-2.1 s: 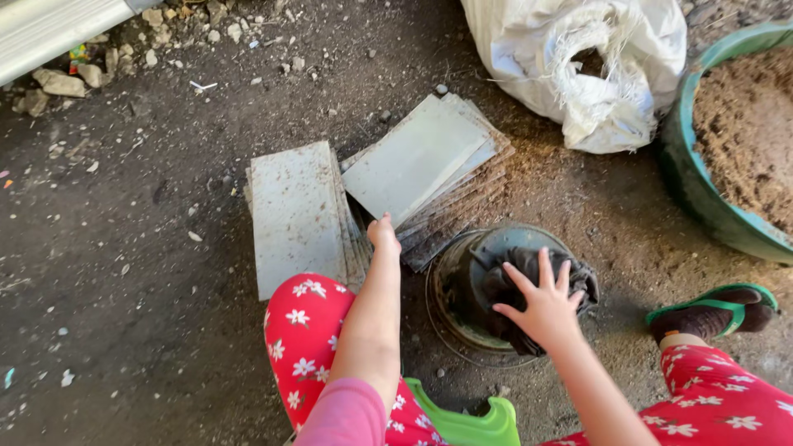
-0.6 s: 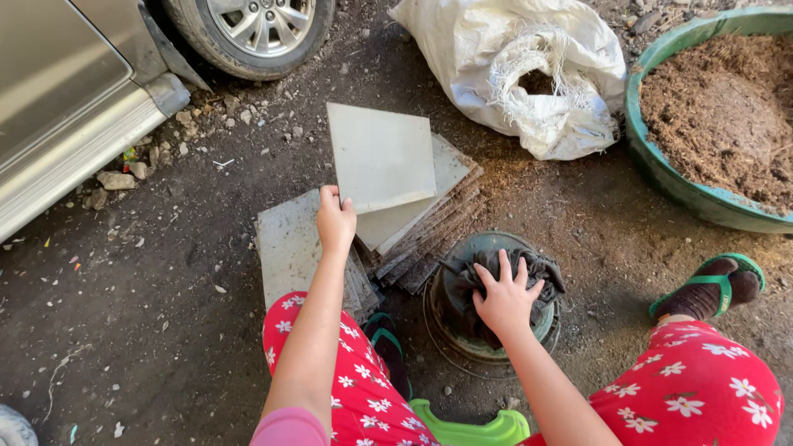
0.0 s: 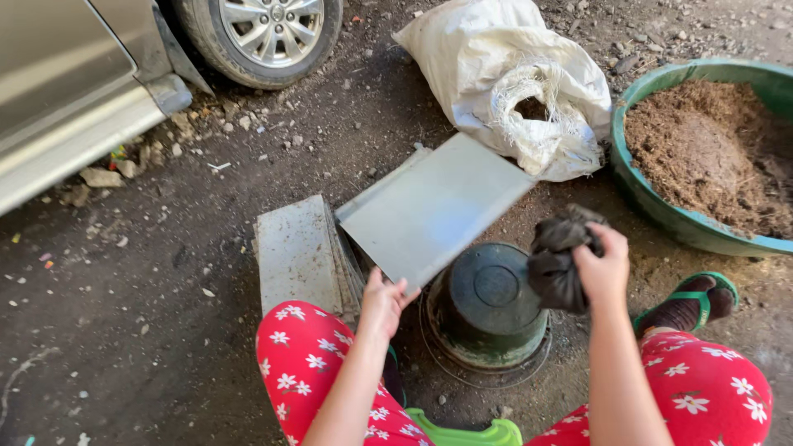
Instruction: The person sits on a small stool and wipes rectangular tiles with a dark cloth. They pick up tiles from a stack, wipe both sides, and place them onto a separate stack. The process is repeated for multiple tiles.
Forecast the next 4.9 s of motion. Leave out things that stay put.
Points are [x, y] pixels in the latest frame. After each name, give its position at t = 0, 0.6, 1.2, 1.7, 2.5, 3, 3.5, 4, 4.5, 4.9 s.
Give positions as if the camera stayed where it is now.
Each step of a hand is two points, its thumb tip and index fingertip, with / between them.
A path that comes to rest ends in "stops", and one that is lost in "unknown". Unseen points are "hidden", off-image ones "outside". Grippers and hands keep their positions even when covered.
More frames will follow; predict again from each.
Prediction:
dark wiping cloth: [563, 260] [467, 322] [578, 231] [510, 266] [594, 270] [597, 250] [587, 248] [576, 249] [452, 278] [600, 263]
gray rectangular tile: [436, 211] [507, 292] [498, 297] [500, 314] [482, 294] [473, 294] [461, 298] [466, 298] [504, 281] [502, 294]
left hand: [403, 282]/[391, 259] [438, 349]/[435, 334] [423, 313]/[423, 310] [424, 332]/[426, 327] [426, 329]/[427, 322] [464, 302]/[461, 304] [483, 255]/[484, 210] [425, 254]/[396, 246] [424, 299]/[421, 299] [423, 306]/[419, 313]
right hand: [576, 243]/[587, 224] [445, 349]/[437, 320] [575, 233]/[568, 212] [502, 276]/[490, 262] [583, 272]/[569, 252] [600, 248]/[595, 219] [586, 249]/[580, 219] [579, 247]/[572, 220] [433, 301]/[419, 283] [592, 254]/[589, 234]

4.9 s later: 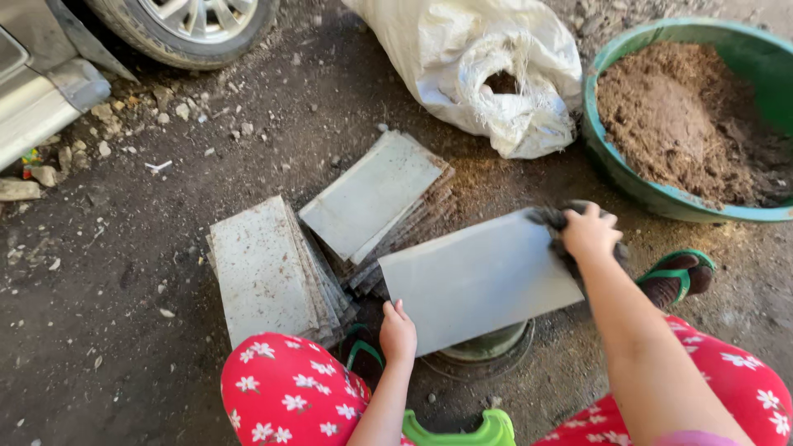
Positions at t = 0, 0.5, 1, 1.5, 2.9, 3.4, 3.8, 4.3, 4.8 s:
dark wiping cloth: [575, 240] [461, 267] [568, 207] [514, 219] [461, 239] [503, 157] [429, 292] [589, 242] [455, 280]
gray rectangular tile: [481, 280] [481, 274] [471, 259] [473, 254] [473, 296] [473, 296] [492, 272] [476, 291] [469, 282]
left hand: [400, 300]/[397, 307] [399, 288]/[396, 295] [399, 227]/[399, 226] [392, 233]/[394, 230] [361, 237]/[401, 230] [357, 225]/[345, 220] [426, 327]/[429, 321] [401, 324]/[409, 324] [394, 312]/[398, 309]
right hand: [566, 232]/[563, 212] [457, 292]/[436, 268] [569, 214]/[559, 182] [510, 238]/[498, 213] [465, 238]/[454, 216] [491, 174]/[466, 153] [416, 324]/[390, 300] [575, 241]/[567, 231] [449, 303]/[429, 286]

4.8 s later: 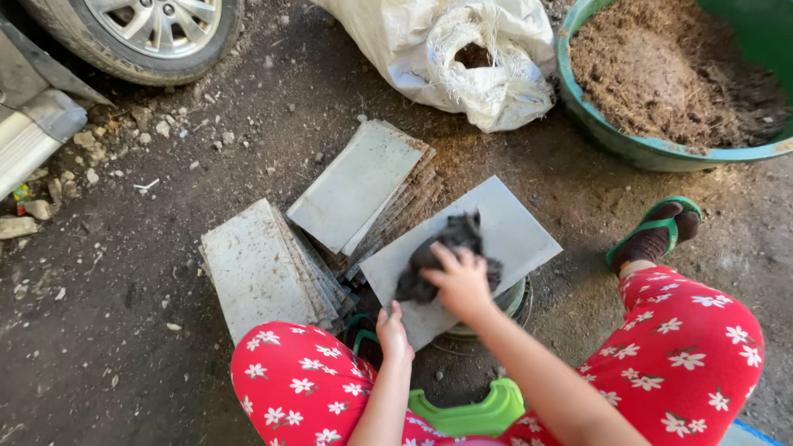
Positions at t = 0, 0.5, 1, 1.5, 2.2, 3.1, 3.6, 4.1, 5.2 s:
dark wiping cloth: [449, 260] [585, 172] [557, 188] [572, 179] [432, 250] [447, 264] [584, 231] [411, 254] [554, 159]
gray rectangular tile: [463, 260] [439, 255] [429, 257] [455, 259] [469, 262] [466, 268] [451, 260] [464, 256] [438, 226]
left hand: [394, 299]/[399, 296] [458, 351]/[451, 346] [433, 203]/[422, 175] [390, 222]/[359, 223] [377, 285]/[375, 287] [375, 290]/[372, 294] [369, 278]/[367, 283] [371, 279]/[375, 270] [368, 270]/[371, 271]
right hand: [445, 283]/[424, 269] [591, 171]/[577, 148] [556, 182]/[543, 156] [567, 179]/[553, 154] [417, 277]/[400, 268] [433, 298]/[416, 280] [580, 215]/[574, 190] [403, 293]/[370, 278] [555, 138]/[547, 122]

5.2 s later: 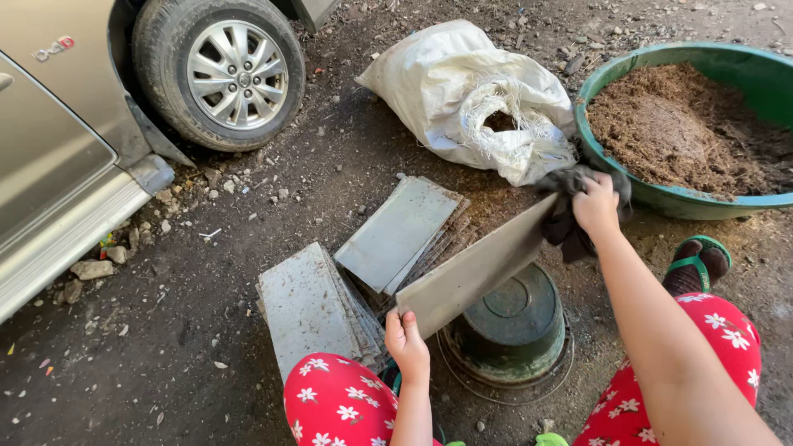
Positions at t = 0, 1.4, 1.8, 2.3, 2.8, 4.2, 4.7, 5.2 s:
dark wiping cloth: [580, 208] [507, 305] [517, 316] [517, 316] [517, 316] [485, 319] stops
gray rectangular tile: [476, 268] [409, 227] [539, 228] outside outside hidden hidden hidden
gray rectangular tile: [395, 233] [395, 233] [395, 233] [395, 233] [395, 233] [392, 242] [370, 210] [357, 202]
left hand: [408, 313]/[410, 314] [397, 303]/[397, 304] [440, 286]/[448, 265] [409, 294]/[411, 282] [399, 297]/[399, 286] [373, 285]/[372, 294] [339, 234]/[334, 230] [339, 236]/[329, 233]
right hand: [580, 192]/[571, 178] [502, 291]/[506, 261] [582, 267]/[576, 257] outside outside [484, 321]/[487, 303] [475, 315]/[478, 299] [468, 312]/[472, 297]

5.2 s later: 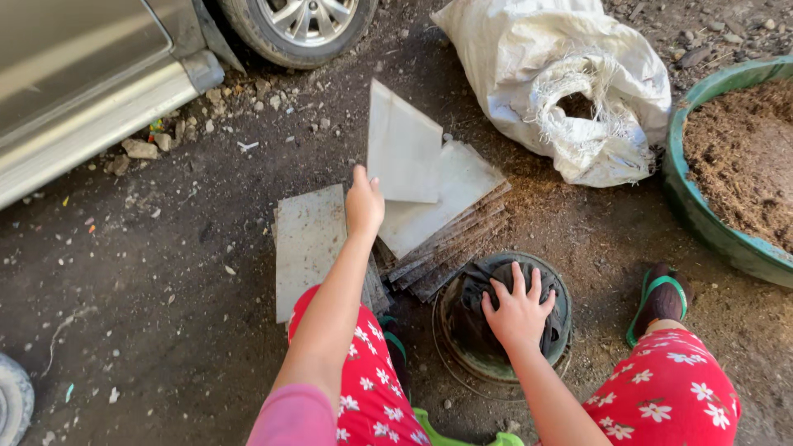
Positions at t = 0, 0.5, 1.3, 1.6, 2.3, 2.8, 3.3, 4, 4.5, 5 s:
dark wiping cloth: [503, 307] [499, 302] [439, 307] [523, 285] [435, 286] [595, 196] [555, 242] [633, 249] [634, 249] [487, 272]
gray rectangular tile: [403, 149] [398, 176] [509, 279] [496, 298] [514, 296] [507, 311] [500, 299] [488, 290] [461, 308] [501, 280]
left hand: [375, 180]/[366, 173] [361, 189]/[361, 183] [438, 333]/[439, 327] [433, 352]/[435, 348] [425, 311]/[429, 305] [430, 324]/[430, 320] [431, 313]/[434, 311] [496, 235]/[481, 243] [446, 233]/[428, 220] [422, 282]/[413, 290]
right hand: [486, 295]/[495, 281] [491, 306]/[505, 273] [455, 317]/[444, 289] [530, 319]/[520, 297] [428, 314]/[418, 300] [569, 206]/[568, 188] [545, 261]/[534, 245] [640, 233]/[649, 206] [640, 229]/[633, 207] [457, 302]/[445, 274]

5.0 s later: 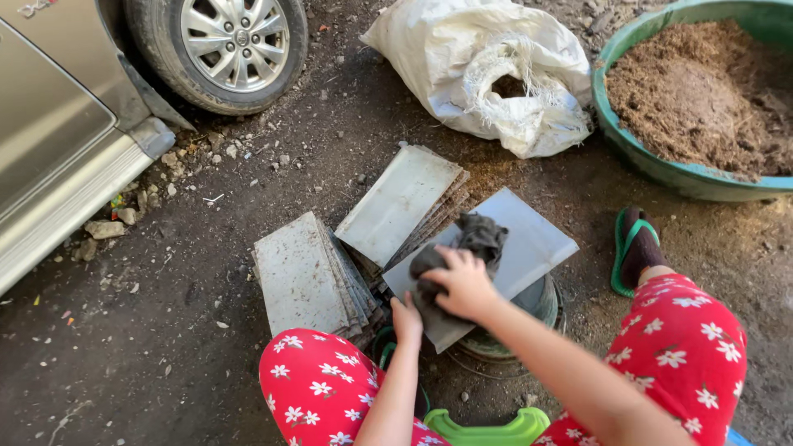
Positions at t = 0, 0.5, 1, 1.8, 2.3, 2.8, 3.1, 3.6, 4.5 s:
dark wiping cloth: [458, 260] [528, 203] [490, 225] [592, 191] [466, 229] [569, 186] [622, 178] [604, 184] [532, 185]
gray rectangular tile: [483, 268] [486, 289] [486, 284] [488, 274] [494, 283] [490, 273] [451, 210] [478, 271] [478, 275]
left hand: [409, 289]/[403, 299] [415, 310]/[410, 313] [413, 301]/[400, 302] [416, 292]/[401, 293] [414, 300]/[403, 300] [404, 267]/[410, 269] [387, 243]/[390, 241] [462, 351]/[473, 332] [344, 235]/[339, 228]
right hand: [443, 298]/[425, 274] [515, 228]/[502, 208] [492, 252]/[475, 226] [571, 209]/[563, 183] [457, 245]/[445, 226] [581, 167]/[587, 144] [654, 161]/[660, 149] [641, 162]/[633, 157] [530, 177]/[535, 152]

